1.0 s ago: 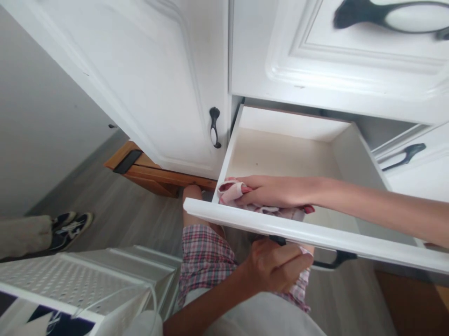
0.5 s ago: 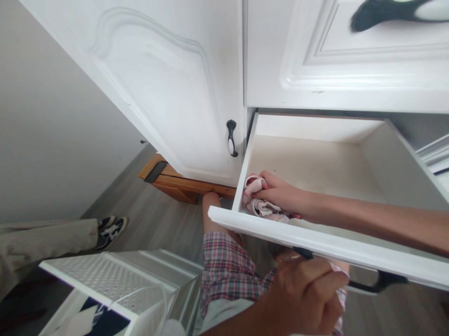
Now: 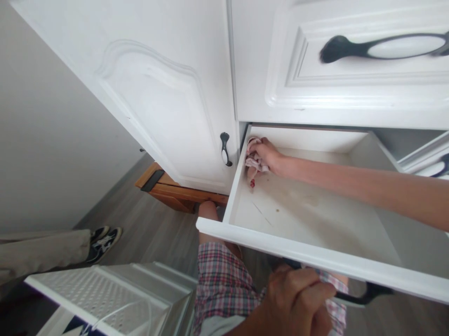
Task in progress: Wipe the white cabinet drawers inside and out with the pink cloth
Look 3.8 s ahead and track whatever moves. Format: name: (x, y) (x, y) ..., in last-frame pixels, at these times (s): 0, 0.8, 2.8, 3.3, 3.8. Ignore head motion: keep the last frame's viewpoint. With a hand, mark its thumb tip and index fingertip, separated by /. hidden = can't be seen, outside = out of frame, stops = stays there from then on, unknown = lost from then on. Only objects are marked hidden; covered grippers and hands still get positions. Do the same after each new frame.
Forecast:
pink cloth: (256, 178) (263, 144) (366, 218) hidden hidden
white drawer with black handle: (316, 210) (327, 216) (309, 209) (300, 206) (314, 206)
left hand: (314, 303)/(330, 289) (314, 298)/(330, 290) (323, 300)/(332, 283) (322, 294)/(333, 283) (322, 294)/(331, 284)

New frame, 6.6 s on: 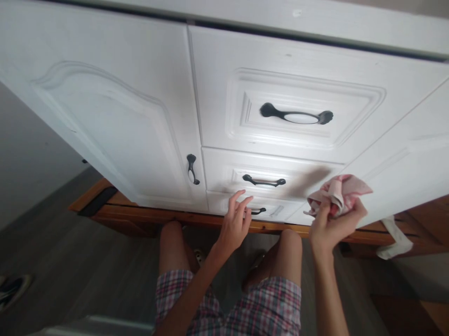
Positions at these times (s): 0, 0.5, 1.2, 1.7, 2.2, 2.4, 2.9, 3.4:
pink cloth: (340, 194) (234, 154) (306, 181) (212, 193) (300, 276) (297, 303) (345, 303) (390, 294)
white drawer with black handle: (256, 209) (256, 209) (256, 209) (256, 209) (256, 209) (256, 209) (252, 212) (253, 226)
left hand: (247, 210)/(252, 198) (177, 244)/(177, 236) (179, 245)/(178, 235) (178, 246)/(178, 236) (228, 231)/(234, 224) (246, 223)/(251, 211) (248, 225)/(252, 216) (249, 267)/(252, 250)
right hand: (324, 199)/(348, 195) (228, 164)/(235, 152) (298, 179)/(309, 180) (213, 196)/(207, 192) (309, 282)/(309, 278) (305, 302)/(306, 297) (358, 300)/(349, 286) (397, 292)/(401, 282)

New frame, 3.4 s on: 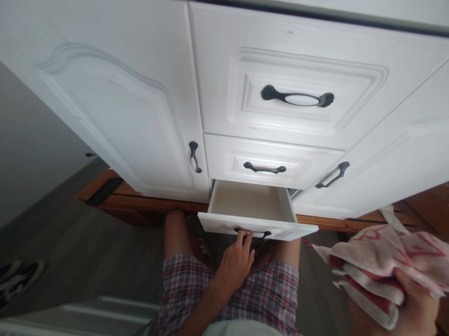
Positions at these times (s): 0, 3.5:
pink cloth: (382, 269) (265, 228)
white drawer with black handle: (254, 213) (252, 225)
left hand: (249, 250)/(253, 236) (245, 278)/(256, 266)
right hand: (389, 266)/(393, 258) (272, 235)/(262, 223)

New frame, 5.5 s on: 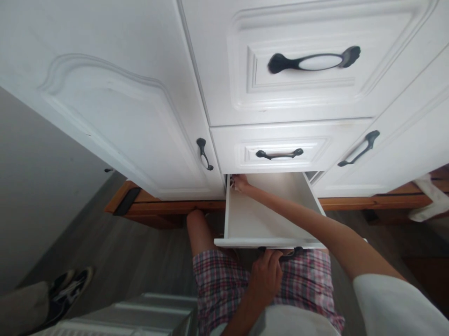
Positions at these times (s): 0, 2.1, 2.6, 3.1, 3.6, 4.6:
pink cloth: (234, 183) (313, 229) (251, 229) (275, 199) (388, 275) (318, 191)
white drawer with black handle: (272, 217) (273, 213) (272, 213) (269, 218) (272, 200) (267, 187)
left hand: (276, 263)/(283, 254) (277, 262)/(284, 254) (277, 262)/(284, 252) (278, 262)/(285, 251) (272, 226)/(275, 217) (267, 197)/(270, 191)
right hand: (228, 177)/(227, 176) (310, 232)/(304, 232) (248, 234)/(245, 232) (277, 192)/(270, 186) (418, 275)/(400, 255) (329, 192)/(335, 183)

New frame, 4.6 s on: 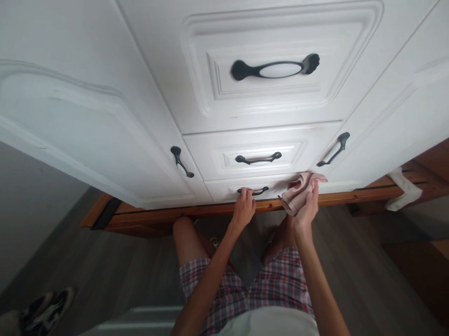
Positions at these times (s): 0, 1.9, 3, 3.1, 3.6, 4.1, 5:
pink cloth: (300, 191) hidden (307, 224) (317, 236) (344, 264) outside hidden
white drawer with black handle: (258, 153) (258, 153) (258, 153) (259, 154) (259, 160) (267, 185) (275, 204)
left hand: (252, 200)/(255, 194) (221, 250)/(227, 249) (253, 179)/(255, 160) (255, 177)/(257, 159) (260, 181)/(260, 166) (271, 229)/(271, 210) (276, 277)/(286, 259)

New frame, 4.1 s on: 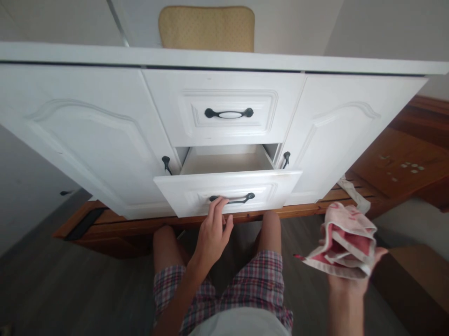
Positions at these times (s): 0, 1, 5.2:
pink cloth: (345, 243) hidden (185, 213)
white drawer with black handle: (230, 185) (244, 202) (237, 201)
left hand: (229, 215)/(230, 201) (230, 250)/(237, 235) (227, 249)/(230, 236)

